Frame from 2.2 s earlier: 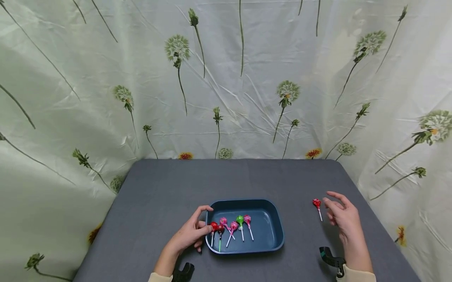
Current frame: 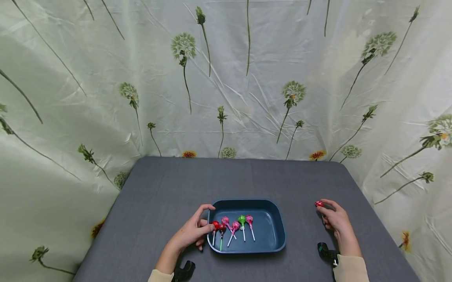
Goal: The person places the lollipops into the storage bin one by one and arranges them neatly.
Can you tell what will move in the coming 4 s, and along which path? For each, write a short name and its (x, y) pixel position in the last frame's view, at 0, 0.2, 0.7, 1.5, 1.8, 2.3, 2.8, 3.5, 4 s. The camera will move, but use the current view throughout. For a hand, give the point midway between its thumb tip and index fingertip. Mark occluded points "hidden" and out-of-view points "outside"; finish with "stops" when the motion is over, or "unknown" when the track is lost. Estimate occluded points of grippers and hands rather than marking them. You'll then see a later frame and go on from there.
red lollipop: (320, 206) (320, 206) (320, 206) (317, 208) (316, 207) (313, 204) (305, 202) (283, 204) (269, 210)
right hand: (320, 206) (320, 206) (320, 206) (315, 208) (315, 208) (310, 205) (302, 201) (280, 204) (265, 209)

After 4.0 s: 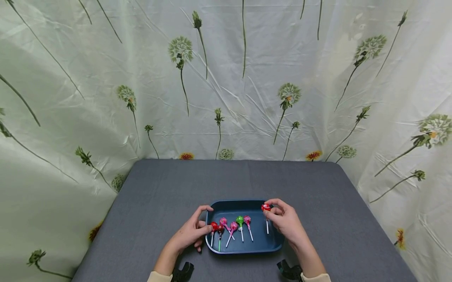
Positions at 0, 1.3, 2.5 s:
red lollipop: (266, 210) (254, 221) (253, 223)
right hand: (263, 209) (250, 221) (250, 222)

